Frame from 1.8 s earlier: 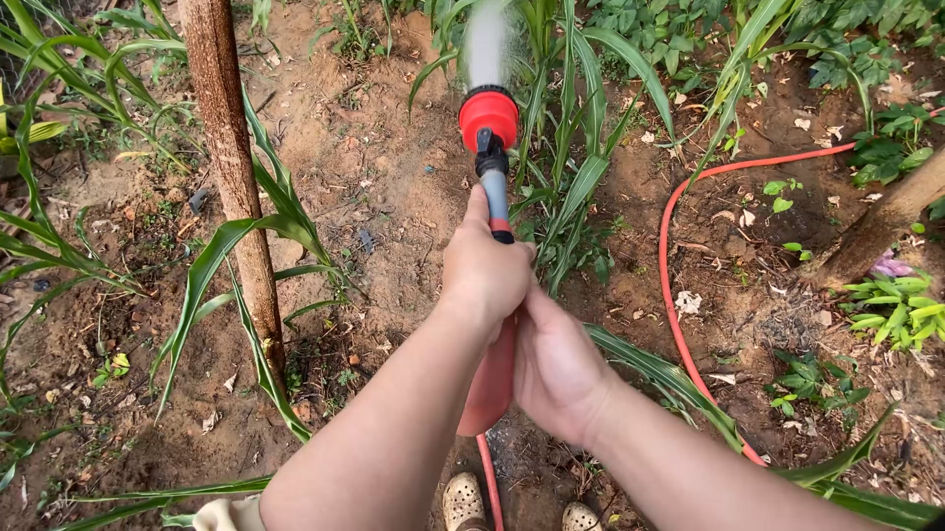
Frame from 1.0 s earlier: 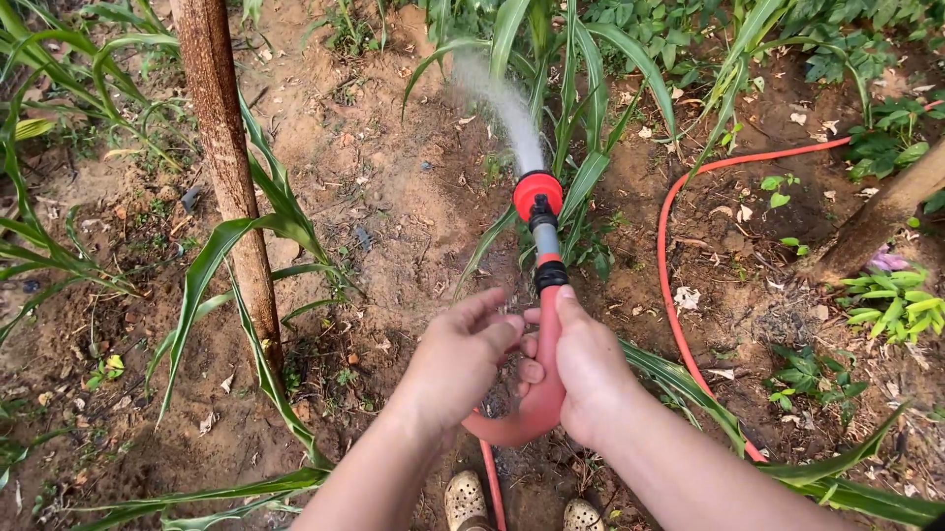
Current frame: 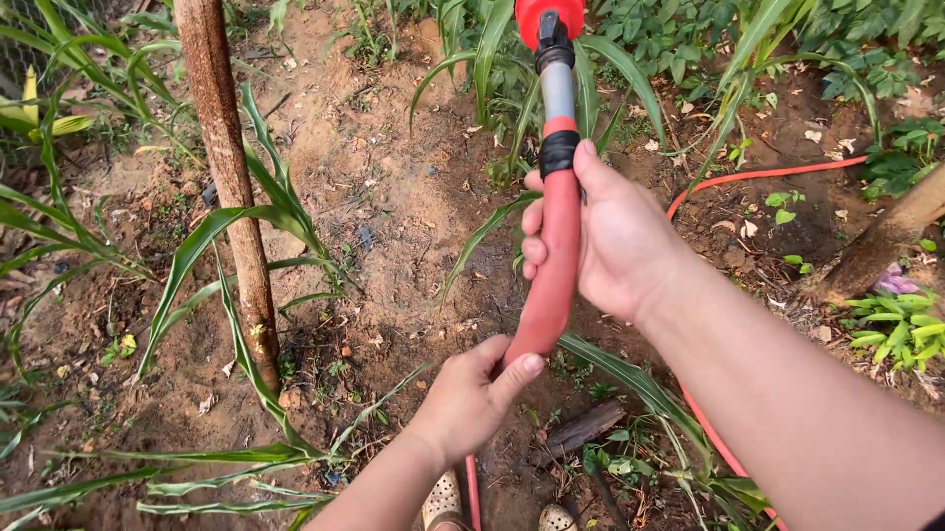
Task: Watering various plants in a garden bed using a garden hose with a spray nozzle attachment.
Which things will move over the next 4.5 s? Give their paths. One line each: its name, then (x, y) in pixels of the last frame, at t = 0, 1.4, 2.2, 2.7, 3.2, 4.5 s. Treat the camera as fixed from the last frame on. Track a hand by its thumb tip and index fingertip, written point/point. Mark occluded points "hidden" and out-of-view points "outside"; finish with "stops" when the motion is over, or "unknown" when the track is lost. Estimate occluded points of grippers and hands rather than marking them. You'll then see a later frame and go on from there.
red garden hose with spray nozzle: (558, 96) (630, 250) (619, 351) (634, 357) (641, 353) (631, 319)
left hand: (539, 360)/(523, 380) (601, 505)/(550, 519) outside unknown
right hand: (584, 142)/(526, 182) (650, 284)/(612, 324) (626, 363)/(600, 399) (647, 374)/(618, 403) (655, 371)/(625, 399) (653, 336)/(618, 367)

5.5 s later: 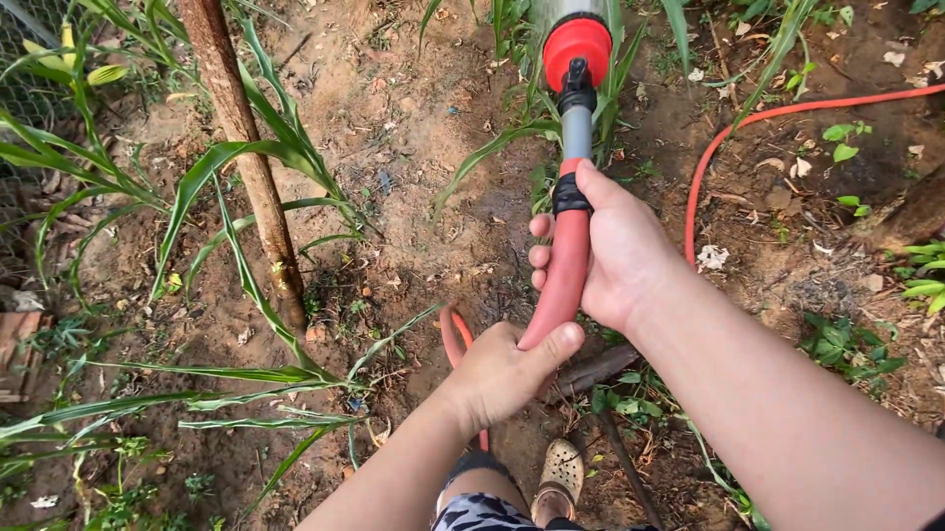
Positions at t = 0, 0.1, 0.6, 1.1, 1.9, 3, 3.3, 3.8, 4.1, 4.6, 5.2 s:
red garden hose with spray nozzle: (576, 136) (558, 125) (475, 73) (407, 38) (436, 60) (389, 56) (374, 51) (367, 62) (362, 54) (366, 78) (321, 29)
left hand: (578, 329)/(540, 391) (568, 327)/(532, 383) (463, 299)/(433, 292) (391, 253)/(369, 250) (404, 277)/(383, 262) (372, 255)/(342, 245) (378, 222)/(344, 222) (370, 224)/(343, 227) (374, 207)/(340, 219) (359, 215)/(325, 224) (345, 180)/(312, 197)
right hand: (579, 161)/(553, 196) (560, 149)/(537, 186) (476, 94)/(449, 126) (396, 62)/(384, 89) (408, 74)/(396, 101) (384, 60)/(358, 87) (377, 62)/(351, 92) (361, 66)/(340, 101) (356, 61)/(334, 95) (366, 89)/(340, 115) (321, 40)/(302, 77)

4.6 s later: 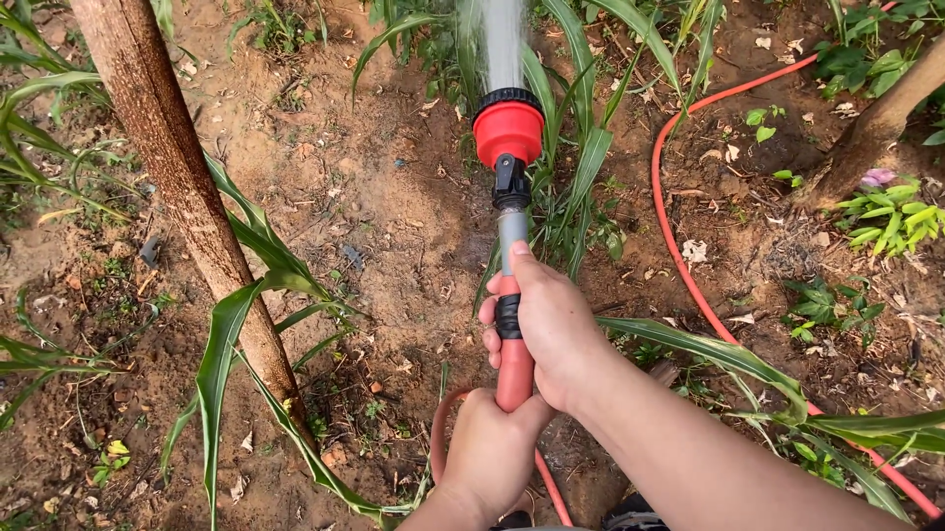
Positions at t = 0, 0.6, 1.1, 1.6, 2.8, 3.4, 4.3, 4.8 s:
red garden hose with spray nozzle: (512, 232) (466, 193) (508, 223) (591, 280) (490, 264) (459, 257) (459, 300) (469, 310)
left hand: (551, 401)/(518, 430) (537, 371)/(506, 408) (563, 410)/(536, 446) (625, 494)/(586, 523) (517, 442)/(491, 457) (474, 406)/(458, 411) (468, 448)/(458, 465) (471, 455)/(452, 473)
right hand: (517, 245)/(491, 285) (473, 208)/(455, 260) (516, 236)/(493, 289) (602, 305)/(569, 356) (493, 276)/(464, 319) (466, 268)/(441, 302) (466, 309)/(442, 342) (475, 318)/(448, 349)

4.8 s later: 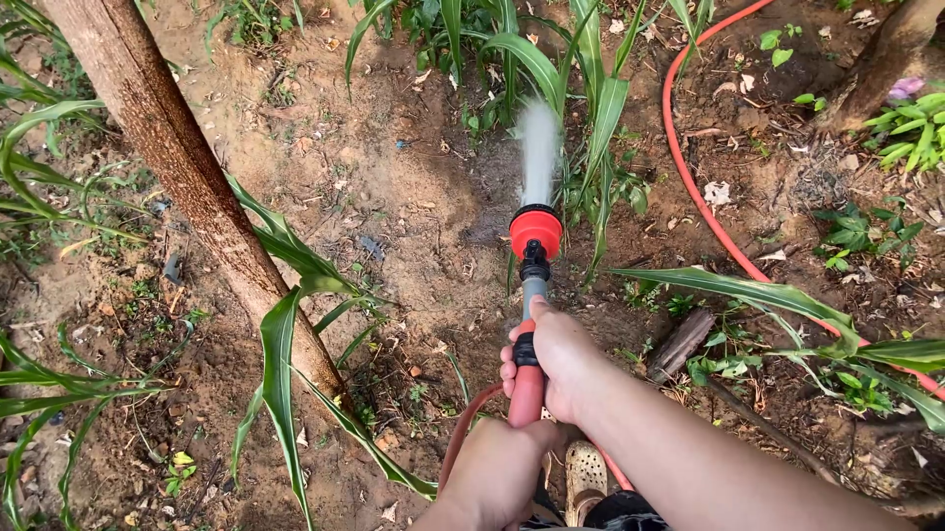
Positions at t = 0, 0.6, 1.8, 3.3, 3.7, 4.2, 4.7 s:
red garden hose with spray nozzle: (534, 292) (533, 288) (543, 307) (527, 235) (512, 199) (471, 159) (455, 155)
left hand: (566, 437)/(548, 456) (550, 437)/(539, 451) (556, 440)/(537, 453) (556, 378)/(541, 417) (559, 359)/(540, 389) (555, 336)/(531, 366) (550, 334)/(523, 365)
right hand: (535, 299)/(516, 334) (532, 292)/(509, 328) (544, 315)/(522, 343) (529, 247)/(510, 287) (516, 210)/(500, 257) (474, 176)/(468, 228) (460, 172)/(456, 227)

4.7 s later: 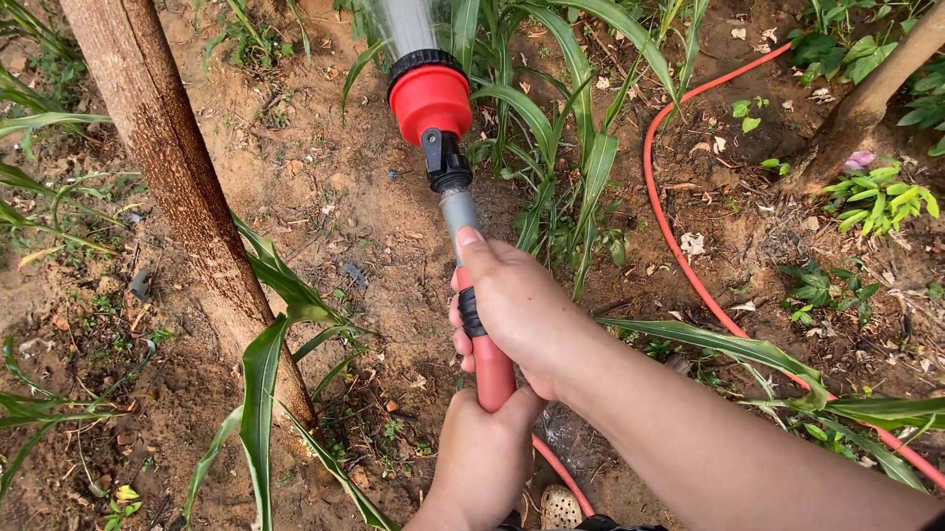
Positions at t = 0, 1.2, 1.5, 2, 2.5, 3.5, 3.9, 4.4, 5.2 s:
red garden hose with spray nozzle: (459, 212) (477, 245) (489, 270) (616, 373) (815, 526) outside outside outside (728, 497)
left hand: (541, 391)/(514, 422) (537, 417)/(510, 443) (534, 432)/(508, 453) outside outside outside outside outside outside
right hand: (464, 230)/(457, 283) (479, 257)/(465, 305) (495, 283)/(477, 324) (611, 385)/(582, 409) (786, 530)/(748, 525) outside outside outside (700, 497)/(683, 507)

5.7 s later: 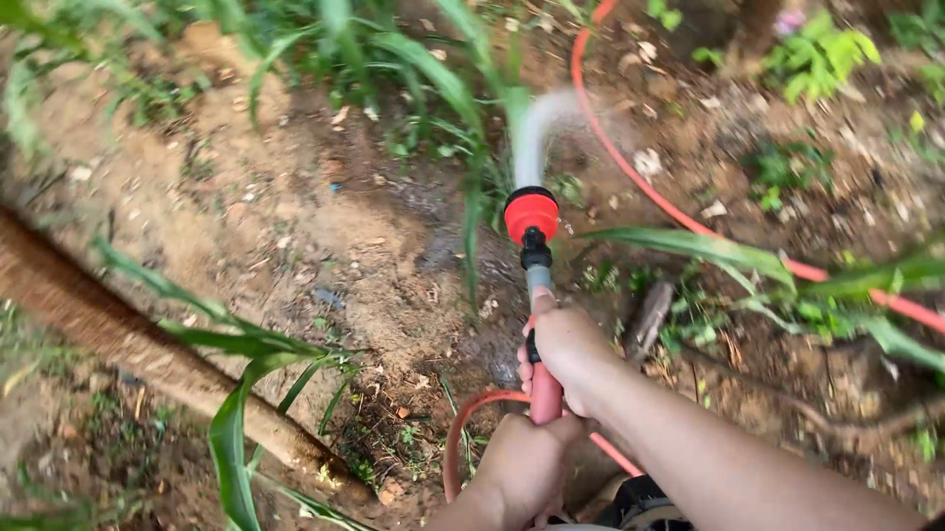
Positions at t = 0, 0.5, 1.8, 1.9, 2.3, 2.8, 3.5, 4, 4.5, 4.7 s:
red garden hose with spray nozzle: (539, 280) (363, 185) (464, 64) (457, 61) (428, 52) (427, 157) (476, 273) (492, 292) (507, 263) (493, 261)
left hand: (588, 430)/(576, 448) (485, 307)/(476, 337) (542, 182)/(530, 201) (551, 182)/(528, 197) (548, 230)/(529, 242) (474, 339)/(463, 352) (448, 443)/(445, 448) (465, 461)/(459, 455) (475, 428)/(471, 435) (476, 425)/(467, 431)
right hand: (543, 291)/(530, 333) (378, 195)/(384, 242) (471, 86)/(467, 110) (463, 82)/(461, 107) (437, 67)/(437, 96) (440, 165)/(428, 194) (491, 267)/(481, 292) (511, 287)/(500, 314) (524, 263)/(510, 291) (511, 262)/(501, 290)

